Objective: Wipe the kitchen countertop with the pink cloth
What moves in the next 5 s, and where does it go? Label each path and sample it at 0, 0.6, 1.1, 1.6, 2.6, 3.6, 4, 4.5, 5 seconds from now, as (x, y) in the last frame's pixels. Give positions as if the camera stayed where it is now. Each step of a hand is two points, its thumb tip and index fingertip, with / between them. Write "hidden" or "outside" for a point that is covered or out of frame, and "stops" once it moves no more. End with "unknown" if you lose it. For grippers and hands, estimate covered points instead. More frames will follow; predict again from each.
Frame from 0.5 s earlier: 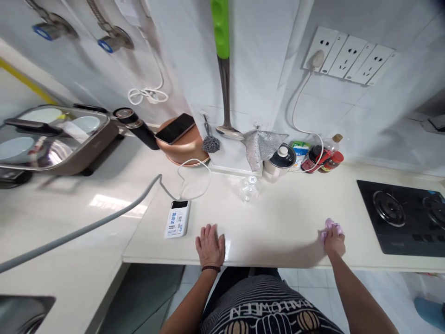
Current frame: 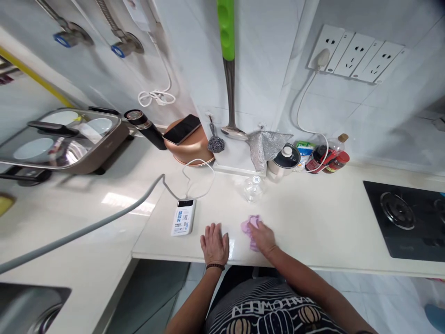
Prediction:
pink cloth: (331, 234) (324, 237) (256, 244) (238, 233) (225, 207) (228, 203) (233, 196) (230, 205) (271, 194)
clear plastic bottle: (253, 188) (253, 188) (253, 188) (253, 188) (253, 188) (253, 188) (253, 188) (263, 190) (318, 220)
left hand: (223, 234)/(218, 224) (223, 234)/(219, 224) (227, 237)/(223, 226) (235, 249)/(241, 237) (231, 216)/(229, 204) (235, 212)/(231, 199) (241, 205)/(237, 193) (237, 214)/(233, 201) (276, 205)/(275, 194)

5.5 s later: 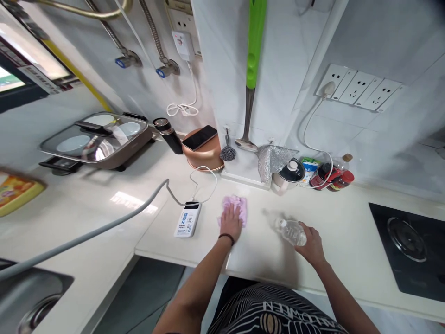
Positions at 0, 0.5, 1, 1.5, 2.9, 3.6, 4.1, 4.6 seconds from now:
pink cloth: (234, 209) (219, 219) (287, 238) (221, 195) (281, 197) (292, 221) (259, 202) (216, 193)
clear plastic bottle: (291, 231) (294, 229) (311, 231) (326, 232) stops
left hand: (240, 219)/(239, 207) (228, 228)/(224, 217) (288, 252)/(292, 237) (231, 200)/(224, 192) (290, 207)/(285, 195) (297, 239)/(300, 225) (265, 214)/(264, 202) (226, 200)/(219, 191)

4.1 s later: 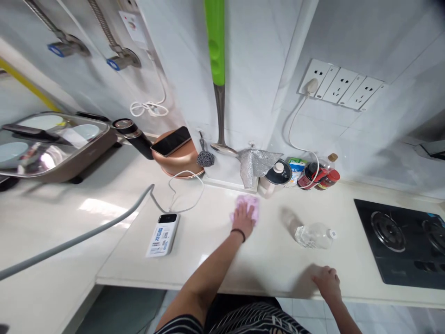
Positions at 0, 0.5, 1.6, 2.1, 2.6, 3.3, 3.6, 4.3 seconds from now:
pink cloth: (246, 208) (197, 202) (201, 218) (193, 261) (286, 254) (213, 261) (262, 255) (218, 224)
left hand: (252, 220)/(251, 207) (209, 208)/(201, 199) (212, 230)/(206, 216) (206, 274)/(200, 256) (291, 278)/(292, 256) (227, 273)/(218, 256) (265, 281)/(267, 257) (226, 240)/(224, 223)

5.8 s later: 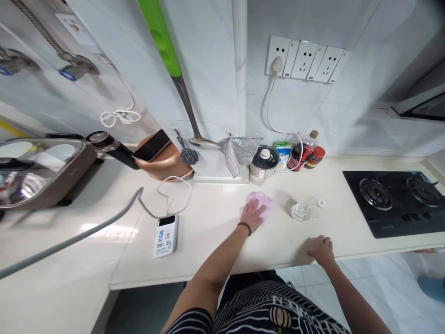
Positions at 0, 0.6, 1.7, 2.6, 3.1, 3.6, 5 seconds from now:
pink cloth: (257, 206) (235, 217) (250, 240) (238, 199) (227, 191) (214, 195) (259, 238)
left hand: (261, 219)/(264, 207) (239, 226)/(242, 218) (251, 249)/(255, 244) (242, 206)/(242, 201) (231, 196)/(232, 190) (221, 201)/(219, 195) (264, 252)/(266, 240)

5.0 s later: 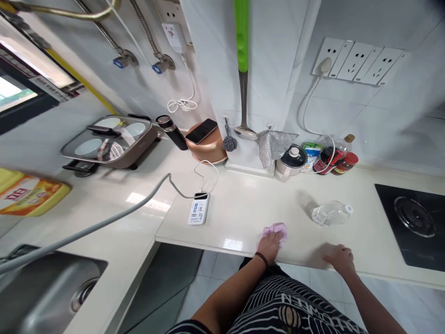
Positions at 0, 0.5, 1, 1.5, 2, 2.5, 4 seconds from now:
pink cloth: (275, 231) (206, 226) (295, 247) (248, 199) (245, 210) (260, 211) (221, 218)
left hand: (279, 244)/(282, 235) (212, 230)/(209, 222) (298, 261)/(301, 253) (253, 206)/(253, 199) (249, 218)/(249, 213) (261, 220)/(264, 216) (225, 224)/(224, 219)
right hand: (325, 256)/(341, 248) (325, 256)/(338, 246) (324, 256)/(338, 247) (324, 256)/(337, 245) (324, 257)/(336, 247) (324, 257)/(337, 247) (322, 215)/(332, 207)

